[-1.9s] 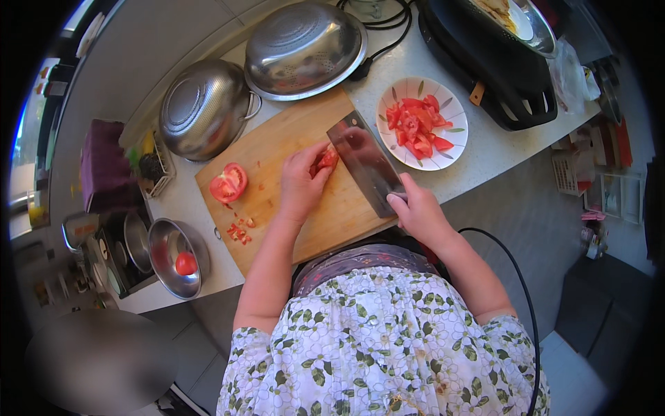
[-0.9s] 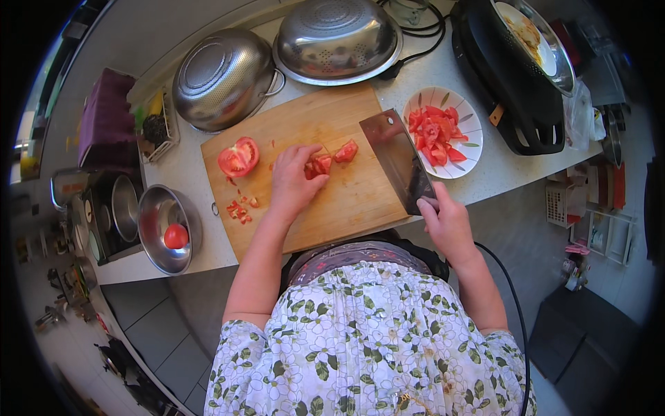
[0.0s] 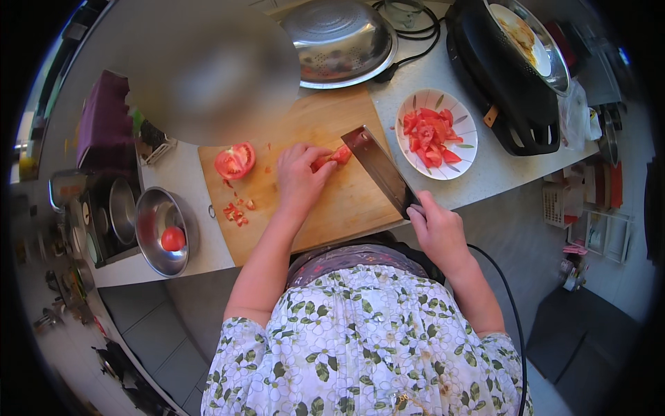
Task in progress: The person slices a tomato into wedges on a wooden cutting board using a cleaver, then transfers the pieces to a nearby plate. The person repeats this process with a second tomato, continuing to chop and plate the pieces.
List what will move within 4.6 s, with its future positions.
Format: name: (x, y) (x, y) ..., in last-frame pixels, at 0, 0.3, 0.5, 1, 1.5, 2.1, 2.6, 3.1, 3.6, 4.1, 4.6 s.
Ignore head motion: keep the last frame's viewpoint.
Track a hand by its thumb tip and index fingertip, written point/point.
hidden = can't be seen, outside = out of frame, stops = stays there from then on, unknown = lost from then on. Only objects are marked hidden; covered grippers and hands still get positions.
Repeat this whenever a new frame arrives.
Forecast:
steel cleaver with red handle: (378, 171) (373, 172) (371, 170) (354, 159) (334, 143) (360, 158) (404, 160) (367, 179) (356, 175) (409, 139) (393, 150)
small bunch of tomato chunks: (325, 160) (330, 159) (333, 160) (332, 159) (334, 161) (339, 166) (331, 161) (324, 162) (317, 162) (315, 176) (315, 176)
left hand: (331, 163)/(326, 155) (337, 157)/(333, 155) (340, 157)/(335, 158) (341, 157)/(336, 159) (340, 161)/(335, 160) (339, 167)/(337, 160) (328, 164)/(325, 154) (326, 161)/(322, 152) (319, 160)/(312, 149) (372, 407)/(351, 407) (252, 184)/(245, 168)
right hand: (412, 211)/(415, 196) (411, 212)/(413, 199) (410, 209)/(413, 199) (401, 198)/(396, 188) (379, 186)/(374, 176) (394, 197)/(396, 186) (418, 204)/(424, 194) (394, 219)/(402, 208) (388, 212)/(392, 203) (419, 189)/(428, 163) (408, 195)/(415, 173)

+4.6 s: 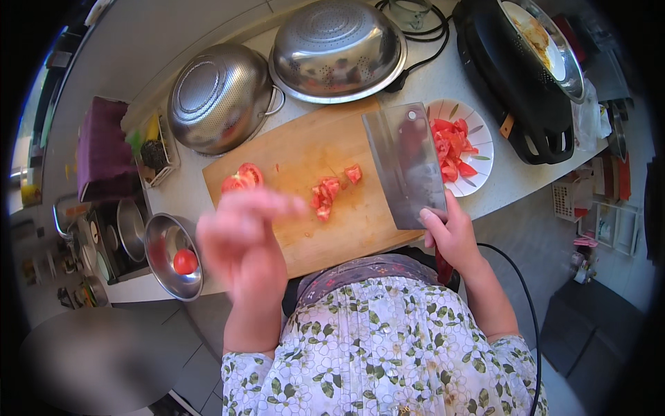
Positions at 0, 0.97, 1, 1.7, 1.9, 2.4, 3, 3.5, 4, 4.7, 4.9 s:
steel cleaver with red handle: (406, 166) (404, 181) (404, 182) (372, 189) (348, 191) (483, 155) (423, 155) (362, 173) (357, 172) (323, 161) (334, 176)
small bunch of tomato chunks: (326, 196) (326, 196) (326, 196) (343, 179) (332, 177) (432, 148) hidden hidden hidden hidden hidden
tomato half: (243, 182) (243, 182) (243, 182) (243, 182) (243, 182) (243, 182) (243, 182) (247, 182) (316, 187) stops
left hand: (266, 252)/(255, 235) (268, 192)/(273, 183) (268, 193)/(273, 184) (357, 182)/(337, 159) (348, 176)/(335, 162) (441, 144)/(440, 136) (346, 174)/(338, 154) (244, 180)/(235, 174) (322, 186)/(306, 173) stops
right hand: (423, 215)/(430, 189) (424, 210)/(422, 197) (424, 213)/(424, 200) (390, 219)/(396, 213) (362, 218)/(370, 211) (485, 200)/(490, 201) (444, 199)/(448, 194) (396, 205)/(404, 198) (394, 212)/(396, 196) (364, 198)/(368, 185) (384, 211)/(378, 200)

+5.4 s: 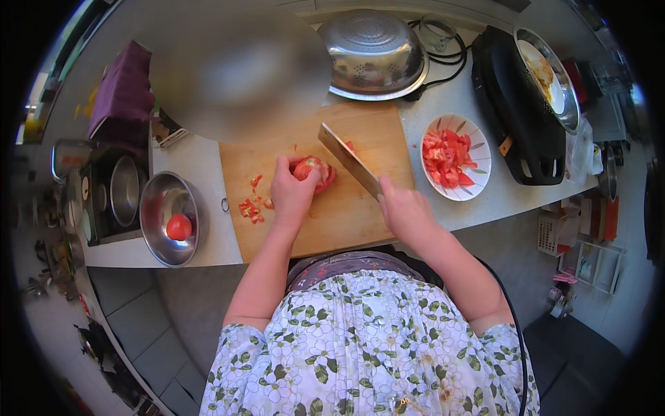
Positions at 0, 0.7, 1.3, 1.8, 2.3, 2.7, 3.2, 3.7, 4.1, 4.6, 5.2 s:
steel cleaver with red handle: (350, 160) (344, 169) (324, 163) (335, 157) (335, 149) (344, 166) (321, 169) (331, 178) (345, 150) (338, 176) (316, 166)
left hand: (317, 168)/(299, 162) (322, 174)/(308, 166) (326, 177)/(309, 170) (327, 179)/(310, 170) (313, 185)/(296, 175) (315, 185)/(297, 169) (318, 185)/(302, 173) (323, 187)/(304, 175) (320, 185)/(298, 175) (322, 185)/(305, 172) (323, 185)/(304, 176)
right hand: (385, 199)/(387, 189) (382, 209)/(383, 199) (360, 196)/(358, 188) (369, 189)/(371, 180) (364, 181)/(368, 167) (379, 205)/(385, 193) (359, 200)/(360, 189) (373, 214)/(372, 205) (372, 182)/(379, 169) (369, 214)/(375, 202) (356, 198)/(352, 190)

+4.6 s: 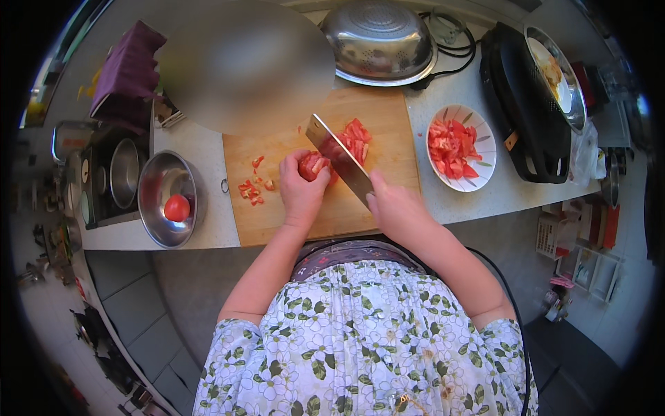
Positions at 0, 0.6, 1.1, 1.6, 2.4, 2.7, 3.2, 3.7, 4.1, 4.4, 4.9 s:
steel cleaver with red handle: (341, 159) (318, 148) (331, 146) (336, 155) (360, 157) (352, 160) (345, 152) (327, 141) (319, 141) (312, 137) (331, 137)
tomato half: (316, 167) (314, 168) (319, 168) (300, 172) (316, 154) (318, 152) (320, 150) (320, 151) (318, 152) (317, 156) (315, 162)
left hand: (324, 168)/(307, 154) (325, 168)/(306, 159) (329, 169)/(308, 161) (311, 171)/(293, 160) (312, 155)/(295, 141) (314, 147)/(299, 138) (316, 145)/(310, 140) (314, 144)/(309, 140) (314, 146)/(309, 145) (315, 150)/(309, 150) (311, 156)/(304, 158)
right hand: (371, 199)/(377, 187) (358, 182)/(355, 174) (366, 177)/(364, 166) (372, 188)/(370, 177) (388, 198)/(396, 187) (385, 201)/(389, 189) (386, 195)/(386, 186) (350, 164)/(354, 148) (358, 172)/(356, 163) (343, 160)/(340, 151) (362, 167)/(363, 156)

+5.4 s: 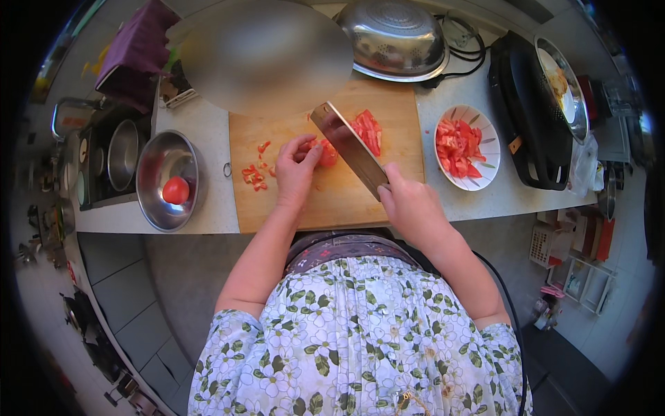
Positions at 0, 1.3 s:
steel cleaver with red handle: (350, 149) (327, 136)
left hand: (319, 147)/(313, 138) (328, 162)/(319, 156)
right hand: (385, 192)/(392, 180) (365, 174)/(364, 165)

